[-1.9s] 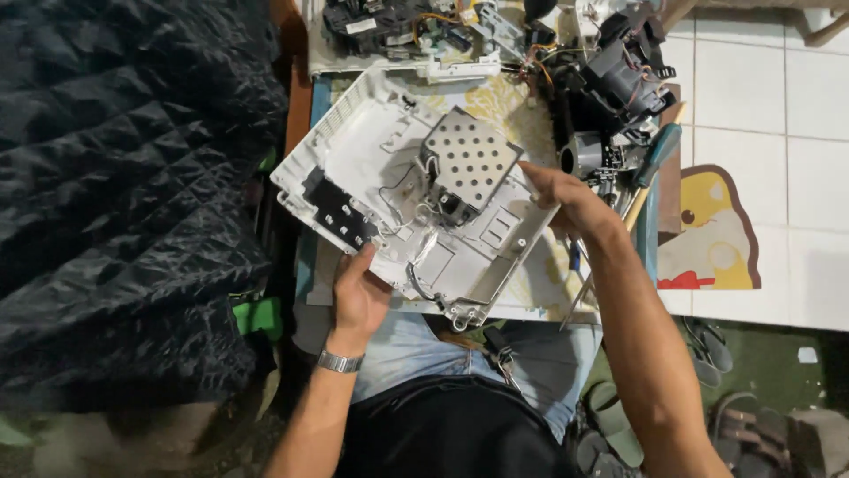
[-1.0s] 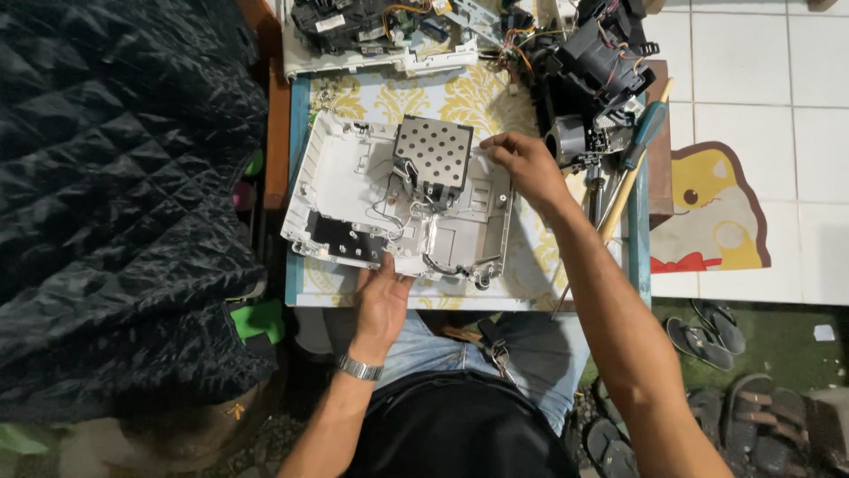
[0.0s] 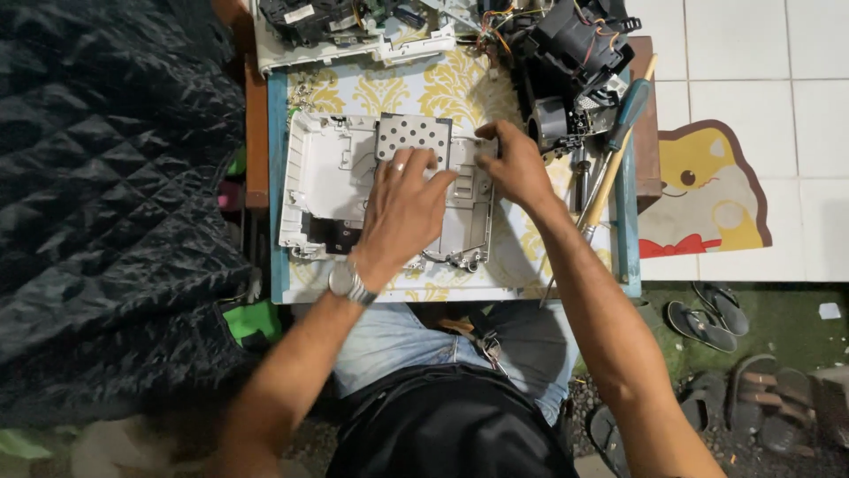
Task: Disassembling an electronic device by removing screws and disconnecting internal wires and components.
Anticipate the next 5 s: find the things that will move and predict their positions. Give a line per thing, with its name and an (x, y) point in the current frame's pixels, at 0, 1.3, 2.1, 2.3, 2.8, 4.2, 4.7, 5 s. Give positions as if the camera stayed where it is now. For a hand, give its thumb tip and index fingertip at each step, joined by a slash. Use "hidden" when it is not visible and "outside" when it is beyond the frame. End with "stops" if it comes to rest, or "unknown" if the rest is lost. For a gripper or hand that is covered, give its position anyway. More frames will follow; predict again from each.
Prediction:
white plastic projector casing: (385, 193) (392, 206) (390, 192) (389, 190) (385, 185) (371, 176) stops
black power module with perforated metal cover: (413, 147) (386, 129) (407, 143) (408, 140) (405, 138) (390, 121) stops
left hand: (439, 184)/(450, 180) (428, 170)/(434, 164) (405, 184)/(450, 133) (404, 185)/(451, 126) (397, 182)/(437, 118) (405, 173)/(412, 161) (411, 163)/(414, 157) (415, 161)/(414, 157)
right hand: (480, 155)/(479, 131) (467, 139)/(481, 135) (473, 138)/(482, 130) (483, 140)/(482, 130) (473, 132)/(476, 113) (492, 99)/(435, 122) (475, 94)/(423, 118) (457, 113)/(409, 118)

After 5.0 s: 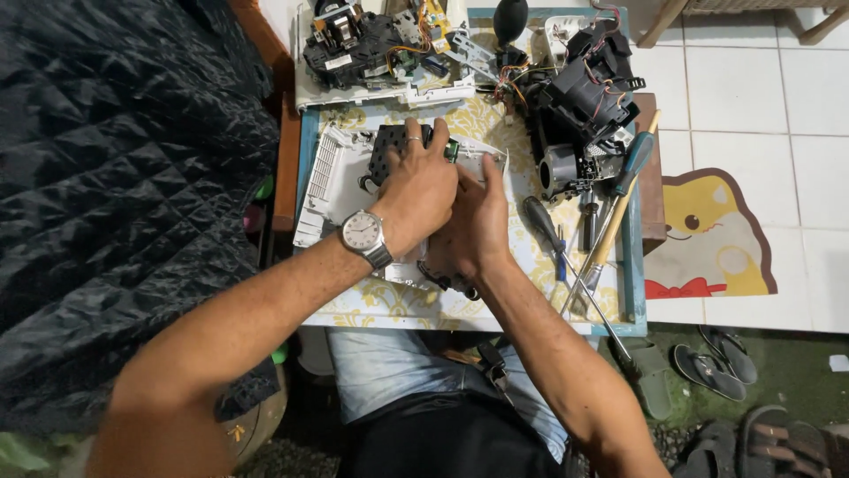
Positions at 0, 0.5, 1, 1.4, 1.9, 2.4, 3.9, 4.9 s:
black power module with perforated metal cover: (413, 158) (411, 163) (411, 163) (411, 162) (413, 164) (417, 170) (422, 178) (424, 175)
left hand: (433, 196)/(432, 192) (438, 202)/(436, 198) (442, 189)/(437, 180) (449, 192)/(450, 182) (475, 191)/(467, 185) (459, 198)/(461, 195) (425, 216)/(455, 179) (429, 210)/(466, 186)
right hand: (477, 155)/(431, 157) (444, 182)/(441, 164) (451, 183)/(443, 162) (453, 189)/(443, 169) (459, 191)/(448, 181) (463, 197)/(454, 182) (457, 213)/(456, 199) (453, 210)/(463, 209)

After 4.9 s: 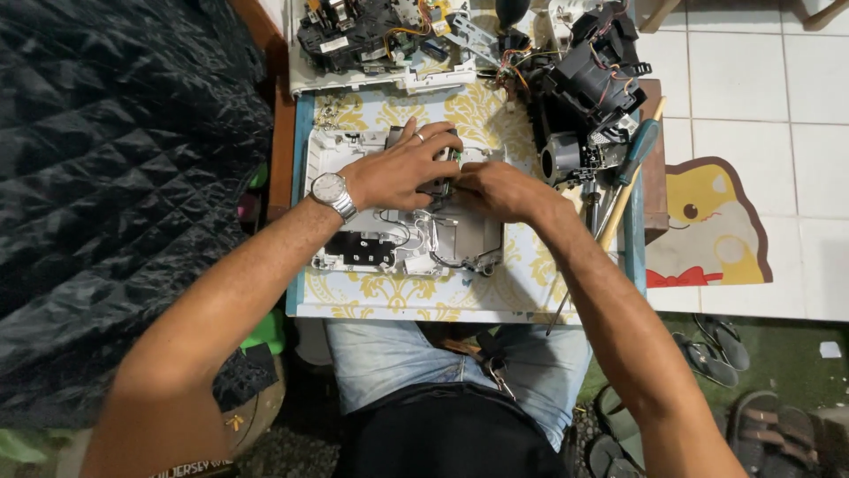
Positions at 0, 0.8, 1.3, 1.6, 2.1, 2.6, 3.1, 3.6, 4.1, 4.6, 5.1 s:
left hand: (429, 198)/(467, 173) (430, 185)/(448, 172) (429, 187)/(451, 172) (428, 192)/(453, 183) (435, 205)/(436, 202) (439, 207)/(443, 207) (440, 213)/(447, 217) (447, 212)/(453, 218) (448, 212)/(455, 218) (452, 216)/(454, 216) (432, 231)/(440, 227)
right hand: (453, 198)/(463, 197) (456, 191)/(455, 175) (452, 189)/(454, 176) (455, 189)/(456, 181) (457, 193)/(459, 188) (454, 190)/(460, 190) (457, 211)/(467, 195) (462, 203)/(462, 195) (471, 207)/(470, 200) (460, 205)/(461, 199) (467, 227)/(462, 216)

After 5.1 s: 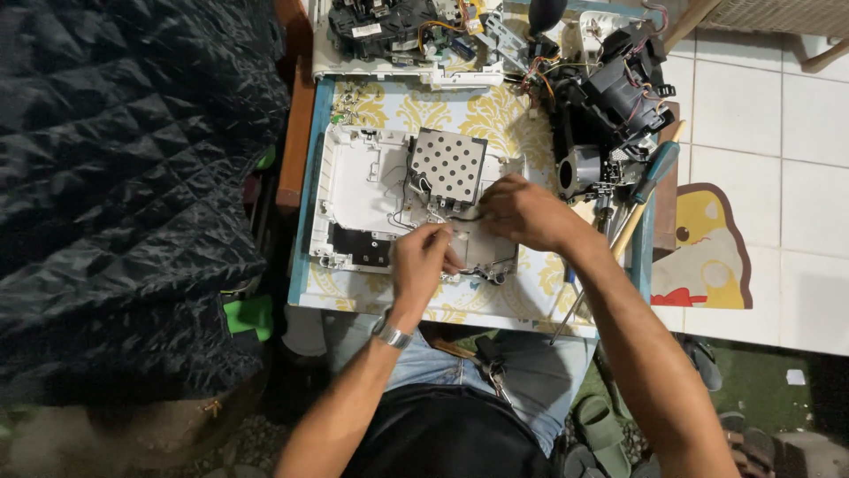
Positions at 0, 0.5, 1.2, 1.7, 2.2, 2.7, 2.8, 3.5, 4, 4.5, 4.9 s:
black power module with perforated metal cover: (447, 167) (445, 166) (484, 131) (500, 103) (504, 88) (522, 97) (512, 111) (513, 98) (511, 113) stops
left hand: (449, 232)/(456, 229) (395, 200)/(392, 182) (399, 228)/(398, 210) (373, 211)/(382, 194) (444, 204)/(397, 121) (410, 155)/(414, 161) (410, 153)/(412, 159) (355, 78)/(371, 85) (362, 157)/(357, 138) (352, 165)/(343, 144) (326, 203)/(317, 170)
right hand: (483, 232)/(478, 220) (457, 226)/(478, 120) (500, 176)/(519, 102) (526, 162)/(536, 75) (543, 164)/(565, 44) (527, 148)/(562, 56) (518, 164)/(555, 78) (499, 146)/(554, 78) (503, 154)/(557, 89) (500, 162)/(545, 105) (504, 242)/(519, 219)

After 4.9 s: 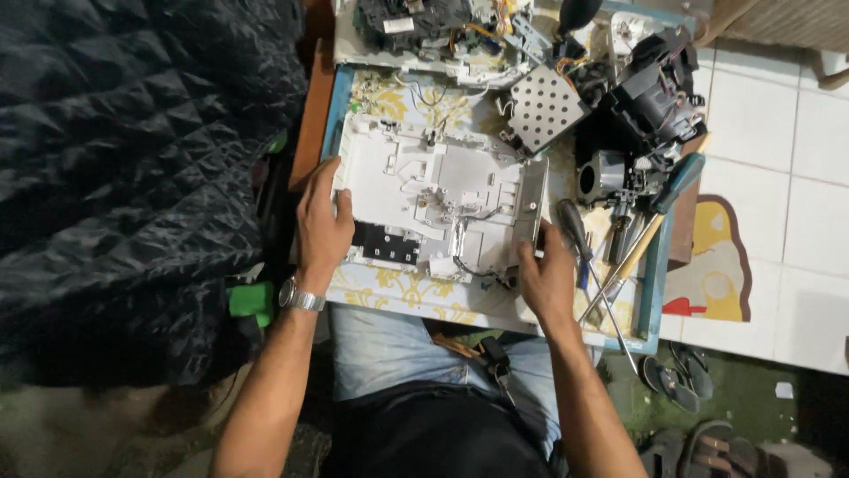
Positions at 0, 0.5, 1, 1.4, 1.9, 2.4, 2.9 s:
white plastic projector casing: (440, 202) (441, 202) (442, 204) (436, 203) (419, 183) (427, 166) (419, 166)
left hand: (346, 189)/(340, 155) (477, 306)/(483, 296) outside (469, 315)/(484, 315) (326, 321)/(319, 317) (429, 260)/(409, 235) (429, 270)/(409, 268)
right hand: (524, 241)/(540, 218) (530, 233)/(539, 218) (512, 244)/(537, 212) (531, 242)/(533, 225) (532, 249)/(536, 227) (516, 239)/(567, 198) (467, 214)/(545, 130)

